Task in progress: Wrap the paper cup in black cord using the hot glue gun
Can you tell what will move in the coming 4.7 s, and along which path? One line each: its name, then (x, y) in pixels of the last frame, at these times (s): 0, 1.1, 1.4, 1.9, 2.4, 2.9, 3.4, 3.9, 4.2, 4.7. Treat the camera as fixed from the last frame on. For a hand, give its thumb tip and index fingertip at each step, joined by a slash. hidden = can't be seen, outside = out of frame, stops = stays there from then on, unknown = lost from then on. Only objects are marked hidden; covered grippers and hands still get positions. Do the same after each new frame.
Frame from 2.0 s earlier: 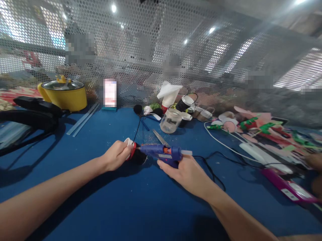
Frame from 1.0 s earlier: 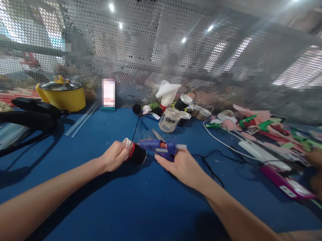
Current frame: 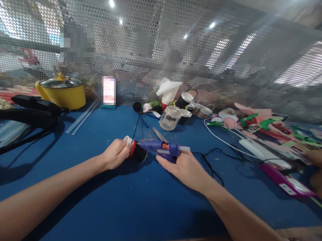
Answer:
blue hot glue gun: (164, 148) (160, 159) (158, 161) (162, 155) (161, 147) (178, 121) (182, 110) (185, 110) stops
black cord: (136, 126) (136, 126) (136, 126) (136, 126) (136, 126) (136, 126) (136, 126) (136, 126) (136, 129) (143, 129)
left hand: (132, 144)/(125, 155) (132, 140)/(125, 151) (132, 139)/(126, 150) (132, 139)/(126, 151) (132, 141)/(124, 153) (131, 141)/(123, 152) (131, 141)/(122, 152) (133, 143)/(125, 154) (135, 146)/(128, 156) (130, 136)/(127, 145)
right hand: (158, 155)/(157, 157) (157, 163)/(160, 168) (157, 166)/(161, 173) (157, 162)/(158, 166) (157, 155)/(154, 153) (171, 127)/(174, 128) (183, 104)/(180, 112) (142, 123)/(140, 136) (133, 129)/(134, 133) (145, 119)/(147, 124)

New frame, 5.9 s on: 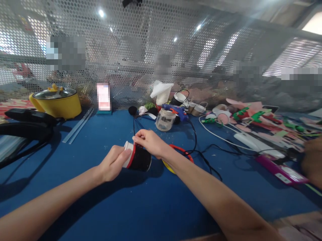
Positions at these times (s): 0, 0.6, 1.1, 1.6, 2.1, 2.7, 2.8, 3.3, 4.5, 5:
paper cup wrapped in black cord: (138, 157) (135, 150) (135, 146) (135, 157) (140, 167) (139, 167) (138, 166) (135, 162) (133, 158) (130, 158)
blue hot glue gun: (177, 111) (177, 111) (177, 111) (177, 111) (177, 111) (177, 111) (177, 111) (175, 108) (159, 155) (155, 164)
black cord: (134, 137) (127, 133) stops
left hand: (131, 148)/(123, 163) (126, 141)/(122, 156) (129, 127)/(133, 139) (130, 144)/(132, 154) (139, 161)/(129, 174) (137, 156)/(129, 171) (136, 155)/(128, 170) (133, 152)/(125, 166) (128, 144)/(124, 159) (128, 144)/(123, 159)
right hand: (133, 138)/(135, 141) (142, 128)/(139, 139) (142, 150)/(142, 143) (138, 167)/(139, 146) (141, 153)/(133, 151) (184, 99)/(185, 105) (182, 99)/(186, 105) (173, 110)/(175, 113) (155, 164)/(158, 169) (153, 169)/(158, 174)

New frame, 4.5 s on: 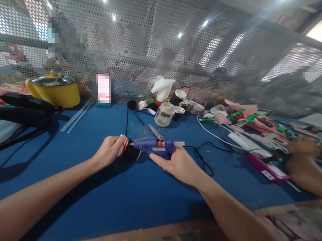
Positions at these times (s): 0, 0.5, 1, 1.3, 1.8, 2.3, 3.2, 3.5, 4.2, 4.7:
blue hot glue gun: (157, 145) (152, 155) (151, 157) (150, 160) (154, 153) (154, 155) (157, 147) (157, 150) (152, 157) (158, 144)
right hand: (152, 155)/(155, 159) (150, 159)/(154, 164) (150, 161)/(155, 166) (149, 163)/(155, 168) (151, 158)/(155, 161) (151, 159)/(155, 163) (153, 155)/(153, 157) (153, 156)/(154, 159) (150, 163)/(153, 168) (153, 152)/(162, 163)

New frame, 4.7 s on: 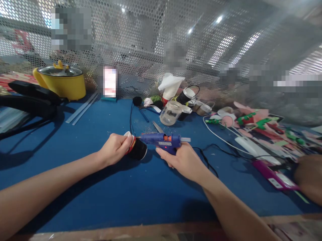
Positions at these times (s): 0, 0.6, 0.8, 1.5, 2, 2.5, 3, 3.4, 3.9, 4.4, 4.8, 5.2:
paper cup wrapped in black cord: (137, 147) (135, 144) (135, 147) (137, 147) (136, 147) (135, 146) (135, 147) (136, 146) (142, 155) (137, 153) (142, 157) (143, 158)
blue hot glue gun: (165, 141) (158, 155) (164, 149) (165, 141) (169, 133) (184, 108) (181, 105) (185, 104) stops
black cord: (131, 119) (131, 119) (131, 119) (131, 119) (131, 119) (131, 119) (131, 119) (131, 119) (141, 128) (150, 135) stops
left hand: (133, 136)/(123, 150) (132, 133)/(123, 146) (132, 133)/(122, 147) (133, 135)/(122, 148) (132, 134)/(121, 147) (130, 135)/(120, 146) (131, 134)/(120, 146) (132, 135)/(121, 148) (140, 151)/(131, 162) (136, 137)/(134, 149) (141, 142)/(134, 157) (138, 144)/(128, 158)
right hand: (158, 149)/(167, 161) (154, 161)/(156, 165) (156, 156)/(158, 160) (158, 150)/(166, 161) (165, 141)/(164, 146) (181, 109)/(180, 114) (186, 98)/(179, 111) (176, 107)/(171, 113) (138, 134)/(133, 133) (152, 127)/(149, 130) (149, 129)/(147, 133) (146, 132)/(144, 137)

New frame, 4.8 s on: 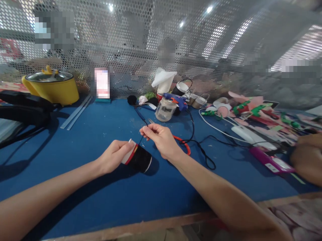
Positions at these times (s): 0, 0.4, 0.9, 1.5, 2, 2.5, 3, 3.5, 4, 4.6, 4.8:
paper cup wrapped in black cord: (138, 157) (138, 157) (138, 159) (133, 148) (130, 127) (122, 132) (115, 135) stops
black cord: (143, 135) (142, 136) (139, 135) (128, 115) stops
left hand: (135, 142)/(130, 157) (133, 144)/(124, 159) (132, 148)/(120, 162) (128, 138)/(115, 151) (121, 122)/(126, 125) (128, 140)/(121, 129) (140, 167)/(138, 130) (141, 155)/(142, 152) (142, 157)/(142, 162) (145, 167)/(146, 166) (140, 156)/(137, 162)
right hand: (143, 128)/(141, 132) (141, 131)/(139, 136) (135, 138)/(138, 144) (138, 130)/(132, 142) (137, 127)/(130, 129) (170, 107)/(149, 119) (171, 118)/(131, 146) (162, 127)/(138, 141) (151, 198)/(122, 156) (132, 227)/(126, 192) outside/(121, 201)

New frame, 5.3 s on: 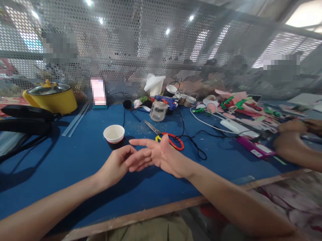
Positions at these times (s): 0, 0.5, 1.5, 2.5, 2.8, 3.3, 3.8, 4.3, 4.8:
left hand: (138, 156)/(138, 162) (138, 157)/(134, 161) (132, 152)/(137, 143) (130, 160)/(138, 151) (134, 155)/(136, 145) (135, 155)/(140, 141) (137, 162)/(143, 144) (123, 143)/(121, 123) (118, 147)/(107, 119)
right hand: (165, 129)/(129, 141) (157, 128)/(155, 139) (141, 153)/(141, 156) (139, 158)/(138, 152) (136, 155)/(136, 156) (143, 140)/(144, 141) (142, 142)/(145, 143) (147, 135)/(153, 148) (153, 132)/(155, 147)

